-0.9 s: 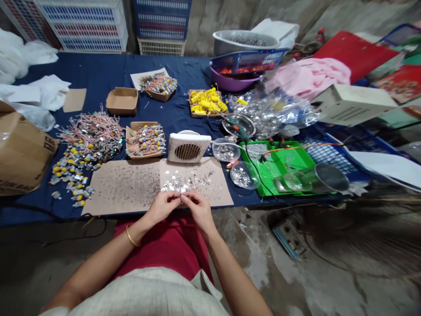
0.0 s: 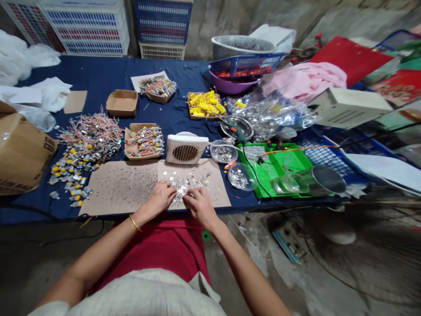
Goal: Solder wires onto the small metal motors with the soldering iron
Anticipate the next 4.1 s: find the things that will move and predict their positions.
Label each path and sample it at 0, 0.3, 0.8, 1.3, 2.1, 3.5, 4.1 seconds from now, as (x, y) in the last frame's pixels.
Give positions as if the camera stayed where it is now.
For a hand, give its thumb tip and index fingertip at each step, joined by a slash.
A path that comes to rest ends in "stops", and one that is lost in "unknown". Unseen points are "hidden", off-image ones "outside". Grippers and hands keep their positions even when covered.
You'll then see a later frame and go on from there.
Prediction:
pile of small shiny metal pieces: (180, 189) (168, 189) (165, 189) (164, 189) (163, 187) (167, 189) (167, 189)
left hand: (175, 192)/(176, 192) (159, 188)/(160, 188) (160, 191)/(161, 192) (159, 187)/(161, 187) (160, 185)/(162, 185) (157, 185)/(158, 186) (163, 188)/(162, 189)
right hand: (186, 200)/(181, 198) (177, 192)/(176, 192) (169, 191)/(170, 194) (168, 189)/(168, 189) (164, 187)/(164, 188) (177, 186)/(176, 186) (172, 185)/(171, 187)

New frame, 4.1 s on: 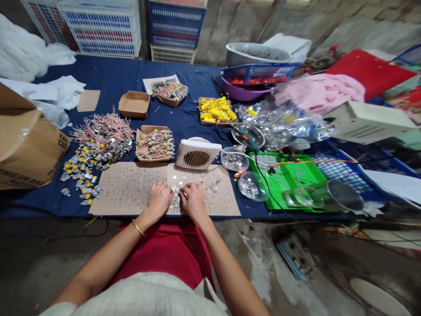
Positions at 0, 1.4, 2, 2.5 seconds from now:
right hand: (181, 191)/(180, 192) (188, 188)/(187, 191) (192, 188)/(191, 191) (183, 203)/(181, 206)

